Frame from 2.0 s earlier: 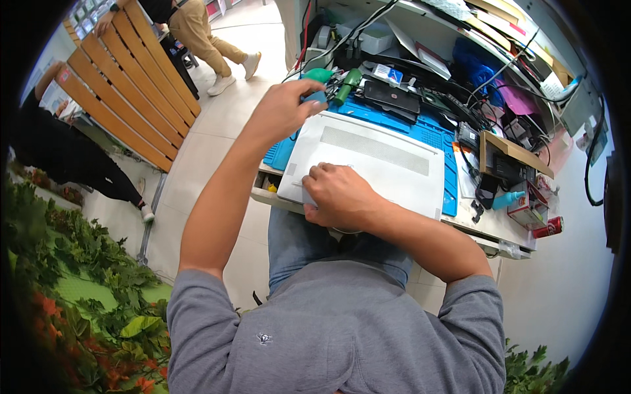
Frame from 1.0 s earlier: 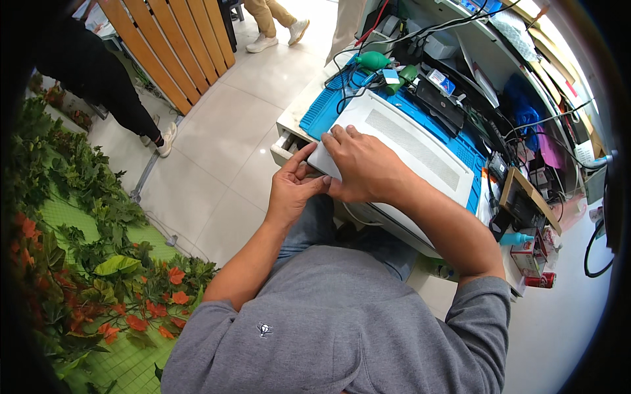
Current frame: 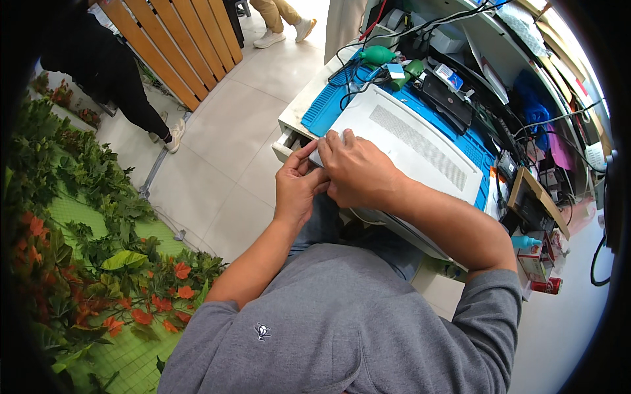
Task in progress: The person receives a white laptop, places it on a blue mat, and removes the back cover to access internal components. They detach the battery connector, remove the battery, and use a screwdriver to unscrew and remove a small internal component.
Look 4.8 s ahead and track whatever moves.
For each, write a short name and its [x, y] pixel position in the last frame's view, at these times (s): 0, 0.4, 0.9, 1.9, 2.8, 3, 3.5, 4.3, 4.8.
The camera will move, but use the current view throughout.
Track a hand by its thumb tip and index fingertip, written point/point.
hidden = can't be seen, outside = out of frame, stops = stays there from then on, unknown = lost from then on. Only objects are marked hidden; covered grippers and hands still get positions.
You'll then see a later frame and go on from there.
white laptop back cover: [398, 165] [400, 163] [397, 160] [401, 156] [405, 156] [405, 155] [409, 140] [495, 146] [443, 156]
left hand: [326, 167]/[318, 144] [325, 161]/[319, 143] [312, 162]/[315, 147] [310, 150]/[315, 139] [312, 155]/[323, 135] [313, 155]/[324, 137] [307, 156]/[321, 134] [301, 127]/[306, 107] [337, 169]/[343, 124]
right hand: [338, 180]/[336, 149] [331, 176]/[327, 142] [330, 176]/[331, 143] [319, 173]/[315, 148] [308, 139]/[318, 136] [323, 128]/[333, 131] [345, 93]/[357, 94] [461, 37]/[484, 67] [283, 111]/[300, 90]

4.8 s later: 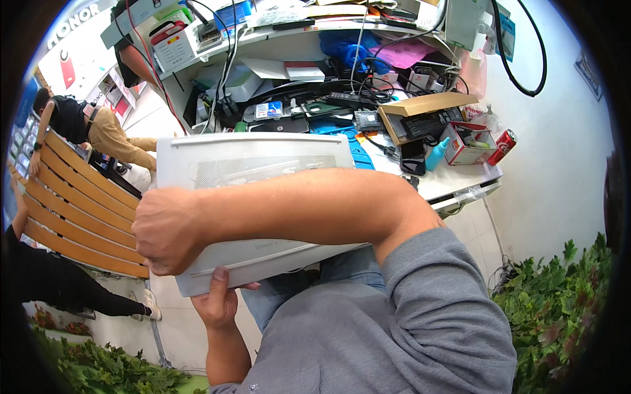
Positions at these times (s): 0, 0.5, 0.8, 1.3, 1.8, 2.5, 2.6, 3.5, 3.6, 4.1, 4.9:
white laptop back cover: [258, 207] [307, 134] [281, 101] [278, 94] [274, 83] [280, 71] stops
left hand: [218, 273]/[203, 241] [221, 130]/[229, 122] [214, 100]/[220, 99] [214, 90]/[215, 89] [214, 85]/[216, 84] [252, 89]/[253, 92] [254, 89]/[254, 95] [323, 135]/[329, 131] [331, 136]/[336, 132] [341, 142]/[337, 141] [336, 146]/[332, 144]
right hand: [163, 268]/[165, 245] [358, 214]/[370, 167] [364, 201]/[373, 170] [362, 203]/[367, 187] [371, 198]/[376, 189] [399, 221]/[404, 196] [401, 250]/[393, 220] [432, 205]/[432, 199] [430, 202]/[430, 196] [430, 206]/[432, 201] [429, 207]/[431, 201]

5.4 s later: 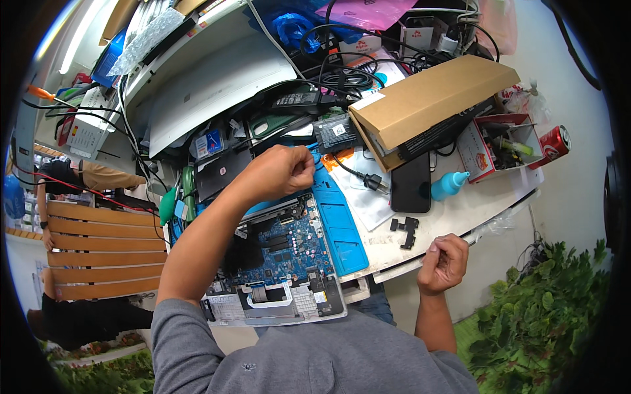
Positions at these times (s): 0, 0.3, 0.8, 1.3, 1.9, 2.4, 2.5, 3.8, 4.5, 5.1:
black laptop battery: [444, 130] [444, 130] [444, 130] [444, 130] [444, 130] [442, 114] [442, 114] [372, 138] [226, 287] [259, 304]
brown cardboard box: [430, 106] [430, 106] [430, 106] [430, 106] [430, 105] [433, 93] [435, 95] [397, 117] stops
left hand: [310, 173]/[305, 171] [308, 169]/[306, 165] [290, 172]/[294, 165] [308, 158]/[311, 141] [344, 157]/[382, 120] [397, 147]/[395, 92] [398, 150]/[399, 96] [291, 153]/[341, 177] [187, 316]/[192, 268] [229, 320]/[213, 287]
right hand: [435, 245]/[437, 242] [434, 246]/[437, 242] [434, 247]/[436, 242] [433, 247]/[436, 242] [435, 246]/[436, 242] [430, 244]/[433, 240] [432, 244]/[433, 240] [431, 250]/[439, 235] [331, 305]/[323, 243] [319, 307]/[324, 268]

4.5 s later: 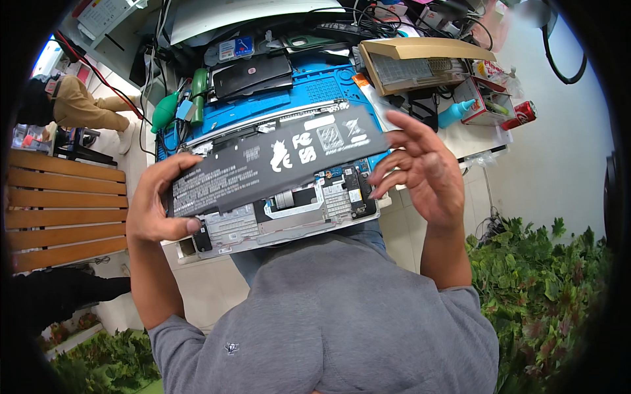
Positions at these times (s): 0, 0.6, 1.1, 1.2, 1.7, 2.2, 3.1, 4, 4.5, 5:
black laptop battery: [278, 162] [276, 213] [272, 221] [271, 215] stops
left hand: [194, 225]/[203, 165] [227, 250]/[210, 206] [225, 259]/[211, 217] [224, 256]/[211, 214] [225, 259]/[213, 214] [224, 255]/[212, 210] [225, 257]/[213, 212] [226, 254]/[214, 210] [227, 254]/[215, 210] [225, 253]/[210, 213]
right hand: [419, 157]/[391, 117] [351, 210]/[351, 173] [343, 232]/[345, 183] [343, 225]/[345, 175] [346, 226]/[344, 176] [345, 225]/[345, 175] [346, 227]/[347, 178] [347, 226]/[348, 176] [347, 225]/[346, 174] [354, 221]/[352, 184]

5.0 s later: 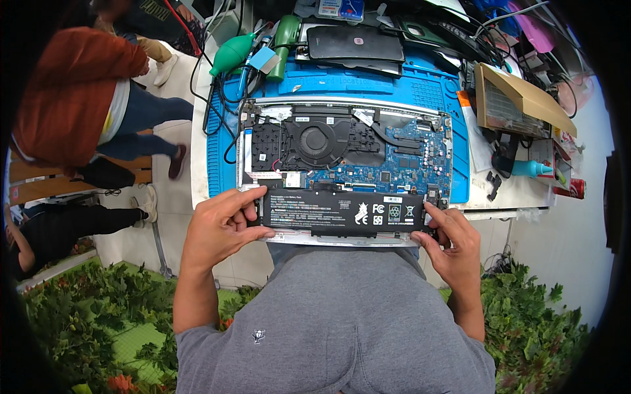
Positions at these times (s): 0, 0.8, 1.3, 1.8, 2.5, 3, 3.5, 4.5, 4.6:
laptop body with blue motherboard: [344, 170] [351, 168] [348, 173] [341, 170] [357, 168] [348, 172] [350, 169] [346, 161] [347, 161]
left hand: [271, 236]/[265, 188] [261, 224]/[250, 209] [266, 224]/[256, 211] [244, 217]/[231, 204] [259, 209]/[232, 198] [272, 240]/[235, 218] [304, 242]/[278, 197] [277, 233]/[274, 208] [278, 234]/[273, 209]
right hand: [416, 240]/[428, 204] [420, 226]/[429, 207] [421, 224]/[427, 207] [427, 222]/[428, 207] [415, 222]/[421, 206] [419, 247]/[435, 225] [403, 238]/[397, 206] stops

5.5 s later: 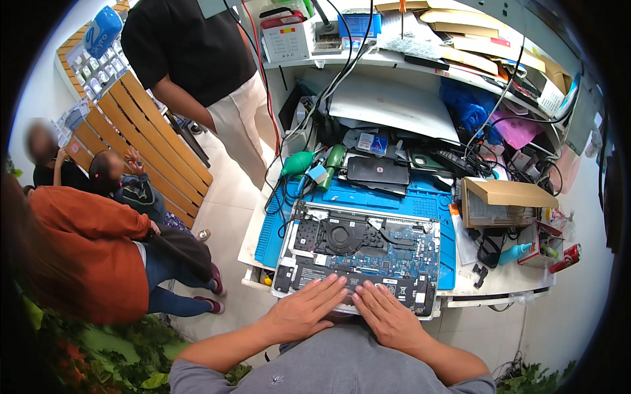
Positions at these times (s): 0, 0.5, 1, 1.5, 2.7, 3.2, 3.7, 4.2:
silver screwdriver with pink cap: hidden hidden hidden hidden [308, 197] [440, 176] [440, 182] [440, 176]
left hand: [331, 326]/[346, 289] [310, 148]/[307, 141] [309, 160]/[307, 149] [306, 157]/[305, 149] [315, 211]/[314, 194] [443, 191]/[442, 149] [439, 195]/[446, 158] [444, 190]/[442, 152]
right hand: [370, 319]/[359, 294] [418, 324]/[422, 314] [421, 332]/[429, 320] [415, 336]/[424, 324] [454, 229]/[455, 227] [447, 263]/[449, 257] stops

